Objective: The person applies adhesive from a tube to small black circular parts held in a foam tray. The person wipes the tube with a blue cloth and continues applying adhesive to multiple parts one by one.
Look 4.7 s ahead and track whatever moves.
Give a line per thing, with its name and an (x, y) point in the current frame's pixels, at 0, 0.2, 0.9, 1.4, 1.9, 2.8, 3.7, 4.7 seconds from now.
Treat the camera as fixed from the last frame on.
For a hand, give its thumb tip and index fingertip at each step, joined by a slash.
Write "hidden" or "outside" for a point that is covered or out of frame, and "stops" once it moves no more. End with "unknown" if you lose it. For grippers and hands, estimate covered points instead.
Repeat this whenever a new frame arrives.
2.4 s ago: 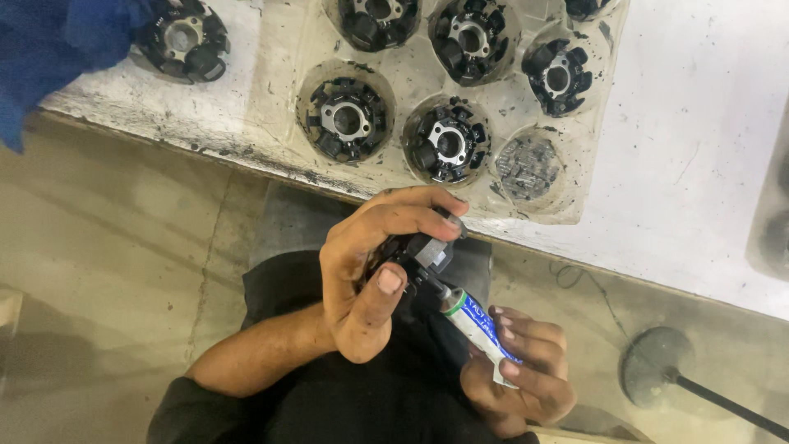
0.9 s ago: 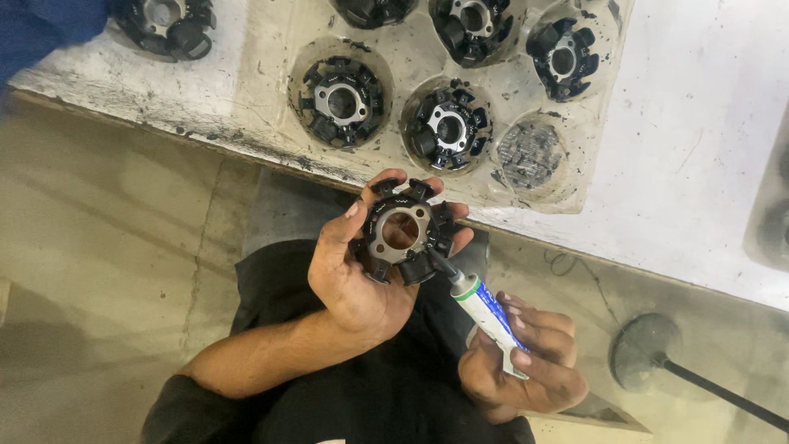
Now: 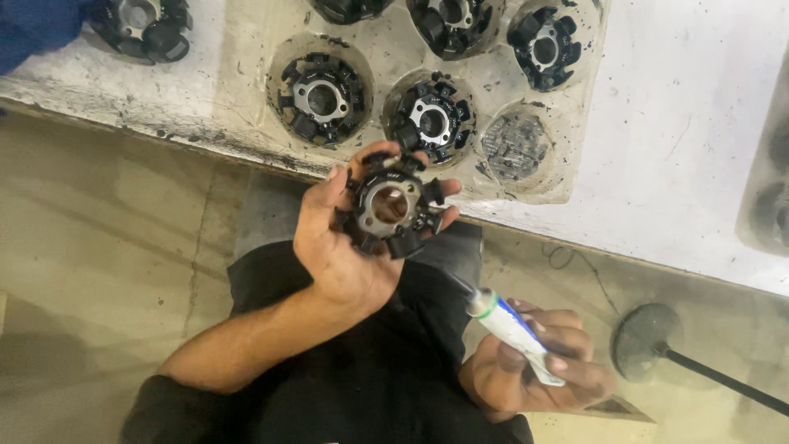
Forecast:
white and blue adhesive tube: (508, 326) (555, 329) (576, 316) (608, 290) (496, 329) (479, 320) (468, 310) (485, 313)
black circular stator: (391, 205) (459, 153) (522, 147) stops
black circular stator: (544, 48) (544, 48) (557, 36) (542, 237) (474, 247) (398, 234) (403, 219) (397, 229)
left hand: (337, 166)/(397, 146) (433, 102)/(472, 97) (564, 73)/(527, 53) (520, 272)/(500, 237) (446, 303)/(426, 173) (374, 268)/(409, 210) (383, 232)/(415, 199) (343, 214)/(389, 170)
right hand: (514, 340)/(560, 357) (562, 345)/(600, 361) (589, 333)/(609, 341) (621, 318)/(631, 295) (520, 340)/(536, 321) (485, 322)/(531, 344) (469, 319)/(509, 343) (486, 325)/(537, 350)

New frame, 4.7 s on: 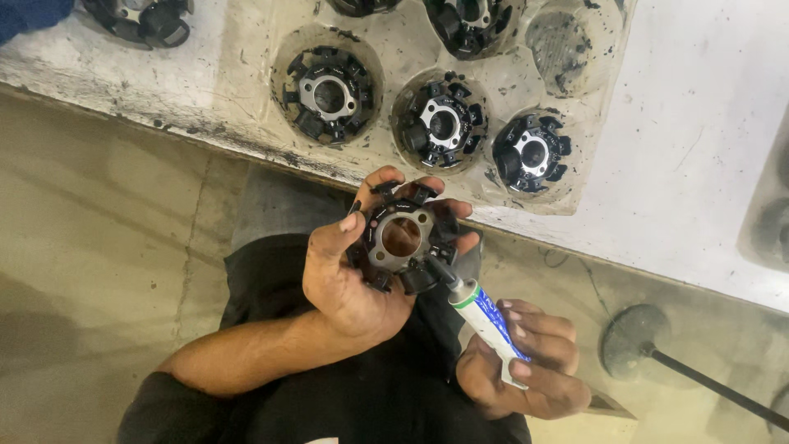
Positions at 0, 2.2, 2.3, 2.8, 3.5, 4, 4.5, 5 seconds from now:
white and blue adhesive tube: (486, 321) (525, 314) (523, 312) (515, 306) (518, 280) (470, 312) (456, 314) (458, 315)
black circular stator: (402, 236) (565, 47) stops
black circular stator: hidden hidden hidden hidden (409, 189) (370, 217) (380, 242) (388, 227)
left hand: (347, 219)/(396, 173) (566, 16)/(603, 9) (561, 13)/(596, 6) unknown
right hand: (487, 334)/(537, 361) (534, 329)/(565, 346) (532, 327)/(564, 343) (529, 321)/(561, 324) (524, 308)/(552, 294) (483, 318)/(527, 342) (464, 323)/(501, 353) (462, 321)/(498, 353)

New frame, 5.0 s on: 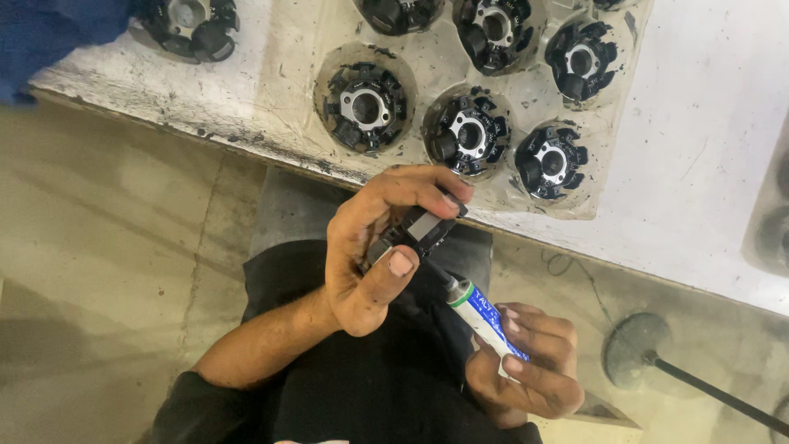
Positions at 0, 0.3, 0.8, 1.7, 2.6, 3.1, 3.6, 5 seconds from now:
white and blue adhesive tube: (482, 317) (481, 319) (494, 308) (488, 307) (486, 278) (484, 262) (530, 283) (476, 309)
black circular stator: (417, 232) (411, 231) (409, 228) (403, 221) outside stops
black circular stator: hidden hidden hidden hidden hidden hidden outside (420, 229)
left hand: (406, 252)/(436, 211) (369, 231)/(414, 197) (353, 195)/(413, 172) (356, 187)/(412, 172) unknown
right hand: (485, 323)/(523, 353) (486, 322)/(528, 353) (500, 317)/(541, 347) (493, 313)/(530, 340) (490, 288)/(525, 306) (493, 275)/(524, 288) (531, 291)/(557, 300) (481, 309)/(513, 340)

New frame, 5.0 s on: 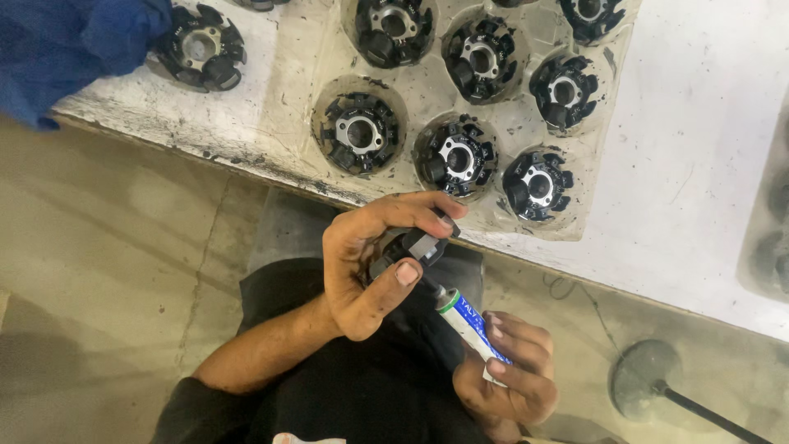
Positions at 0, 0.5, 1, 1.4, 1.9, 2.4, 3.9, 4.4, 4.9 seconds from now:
white and blue adhesive tube: (470, 328) (470, 326) (469, 324) (481, 328) (478, 323) (472, 326) (464, 273) (468, 263) (508, 275)
black circular stator: (411, 248) (410, 238) (401, 239) (389, 244) (390, 243) (388, 244) hidden hidden hidden
left hand: (411, 264)/(437, 226) (407, 247)/(428, 219) (369, 227)/(403, 207) (336, 218)/(388, 192) (348, 213)/(391, 199) (344, 213)/(393, 202) unknown
right hand: (475, 329)/(505, 360) (472, 327)/(501, 356) (478, 343)/(505, 352) (484, 336)/(524, 358) (479, 326)/(522, 359) (472, 325)/(510, 355) (473, 281)/(498, 292) (477, 270)/(500, 282) (513, 294)/(538, 301)

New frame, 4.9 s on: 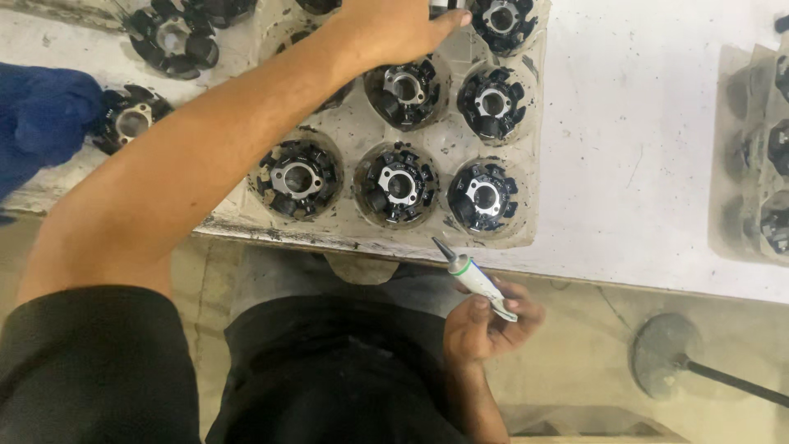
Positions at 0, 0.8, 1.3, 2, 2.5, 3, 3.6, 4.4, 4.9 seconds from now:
white and blue adhesive tube: (478, 282) (473, 317) (453, 337) (448, 340) (450, 342) (470, 341) (461, 342) (498, 301) (449, 276)
black circular stator: (444, 6) (370, 238) (366, 273) (370, 269) (365, 264) (363, 264) (368, 270) (367, 140) (397, 70)
left hand: (469, 21)/(448, 3) (328, 265)/(377, 183) (363, 292)/(379, 247) (365, 284)/(386, 246) (359, 275)/(381, 240) (321, 251)/(362, 215) (332, 249)/(375, 224) (317, 88)/(370, 81) unknown
right hand: (485, 301)/(511, 304) (476, 322)/(509, 328) (457, 333)/(495, 361) (456, 340)/(481, 366) (451, 339)/(480, 368) (473, 341)/(510, 372) (460, 342)/(497, 374) (497, 311)/(531, 325) (450, 280)/(480, 297)

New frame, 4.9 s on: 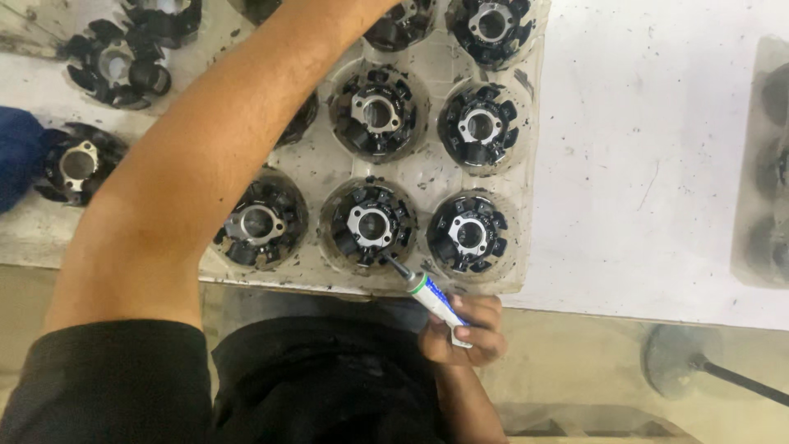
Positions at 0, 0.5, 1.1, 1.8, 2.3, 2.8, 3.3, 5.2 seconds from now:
white and blue adhesive tube: (438, 303) (435, 304) (454, 355) (437, 381) (438, 383) (447, 368) (444, 377) (377, 329)
black circular stator: (364, 93) (396, 18) stops
black circular stator: hidden hidden (311, 298) (330, 340) (318, 338) (317, 326) (337, 312) hidden
right hand: (439, 308)/(470, 328) (439, 306)/(463, 324) (456, 369)/(495, 375) (447, 383)/(470, 415) (450, 385)/(470, 416) (459, 372)/(493, 402) (449, 371)/(487, 413) (375, 344)/(396, 349)

